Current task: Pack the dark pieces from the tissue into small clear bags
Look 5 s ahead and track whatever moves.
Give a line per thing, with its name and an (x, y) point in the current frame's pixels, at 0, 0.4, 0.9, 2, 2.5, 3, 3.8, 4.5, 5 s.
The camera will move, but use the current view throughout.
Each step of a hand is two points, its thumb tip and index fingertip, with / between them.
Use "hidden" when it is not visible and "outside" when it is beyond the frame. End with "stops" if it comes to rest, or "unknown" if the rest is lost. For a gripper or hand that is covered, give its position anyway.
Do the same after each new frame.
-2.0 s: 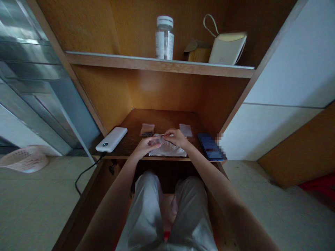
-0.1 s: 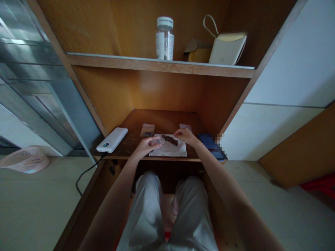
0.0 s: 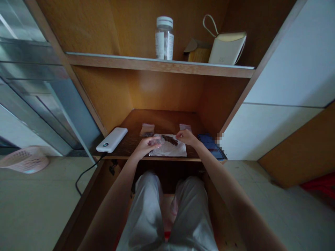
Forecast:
left hand: (161, 146)/(161, 139) (161, 145)/(161, 139) (161, 146)/(161, 140) (161, 143)/(161, 135) (162, 142)/(162, 141) (158, 139)/(160, 141) (159, 140)/(161, 141) (158, 139)/(160, 140) (156, 138)/(161, 139)
right hand: (178, 138)/(176, 139) (179, 139)/(178, 141) (162, 137)/(161, 138) (167, 136)/(166, 138) (170, 134)/(168, 136) (163, 138)/(164, 142) (162, 139)/(162, 143) (163, 137)/(163, 144) (165, 136)/(164, 142)

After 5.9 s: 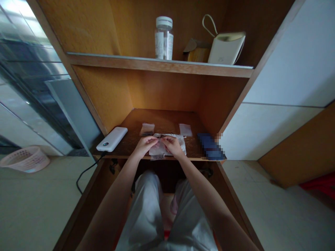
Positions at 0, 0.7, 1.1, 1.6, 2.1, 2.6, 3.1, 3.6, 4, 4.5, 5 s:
small clear plastic bag: (158, 149) (159, 150) (161, 150) (160, 147) (159, 145) (152, 123) (149, 127) stops
left hand: (159, 141)/(159, 141) (160, 142)/(160, 143) (160, 141)/(159, 144) (158, 140)/(158, 143) (156, 138)/(155, 135) (147, 119)/(149, 118) (152, 125)/(148, 121) (152, 128)/(149, 123) (151, 121)/(150, 119) (153, 127)/(156, 133) (157, 133)/(158, 139)

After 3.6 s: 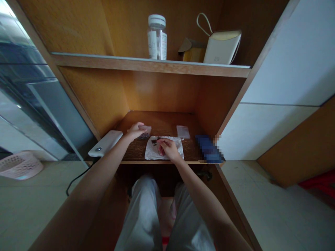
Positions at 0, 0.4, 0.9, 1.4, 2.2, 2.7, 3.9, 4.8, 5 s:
small clear plastic bag: (183, 132) (183, 132) (183, 132) (183, 132) (181, 129) (189, 124) (165, 132) (161, 139) (160, 139)
left hand: (148, 131)/(145, 126) (147, 123)/(146, 122) (149, 130)/(152, 136) (153, 136)/(154, 142) (153, 136)/(154, 143) (154, 136)/(154, 143) (152, 129)/(154, 134) (162, 139)/(162, 139) (161, 137)/(161, 139)

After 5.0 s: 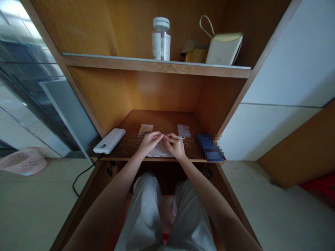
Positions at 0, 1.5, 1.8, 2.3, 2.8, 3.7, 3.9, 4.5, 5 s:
small clear plastic bag: (163, 137) (163, 138) (163, 139) (160, 140) (158, 141) (155, 140) stops
left hand: (164, 136)/(163, 137) (162, 140)/(161, 142) (163, 139)/(162, 142) (165, 148)/(164, 132) (163, 147)/(164, 137) (159, 143)/(158, 136) stops
right hand: (165, 140)/(160, 137) (166, 140)/(165, 139) (164, 141)/(160, 139) (161, 141)/(161, 138) (162, 141)/(161, 140) (178, 133)/(175, 131) (176, 137)/(174, 137) (178, 146)/(176, 147) (175, 142)/(173, 144)

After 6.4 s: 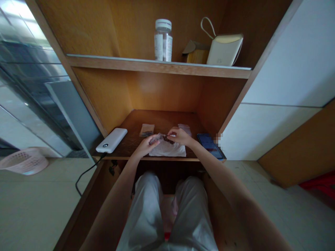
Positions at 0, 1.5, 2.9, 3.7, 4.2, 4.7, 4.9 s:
right hand: (168, 138)/(168, 138) (177, 143)/(176, 144) (176, 138)/(175, 139) (161, 136)/(161, 137) (173, 133)/(171, 135) (174, 139)/(173, 140) (173, 136)/(172, 137)

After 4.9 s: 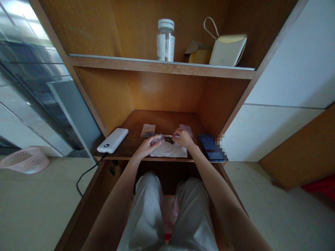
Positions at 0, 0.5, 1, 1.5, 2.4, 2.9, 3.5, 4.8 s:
small clear plastic bag: (157, 140) (157, 140) (159, 139) (163, 141) (165, 139) (164, 142) (163, 144) (164, 145)
left hand: (162, 143)/(162, 138) (161, 142)/(161, 136) (164, 144)/(160, 130) (162, 136)/(162, 136) (164, 142)/(163, 138) (162, 140)/(162, 139) stops
right hand: (174, 136)/(173, 137) (169, 136)/(166, 136) (166, 139)/(165, 140) (173, 136)/(170, 136) (167, 138)/(166, 140) (165, 140)/(165, 142) (167, 138)/(167, 142) (169, 137)/(168, 143)

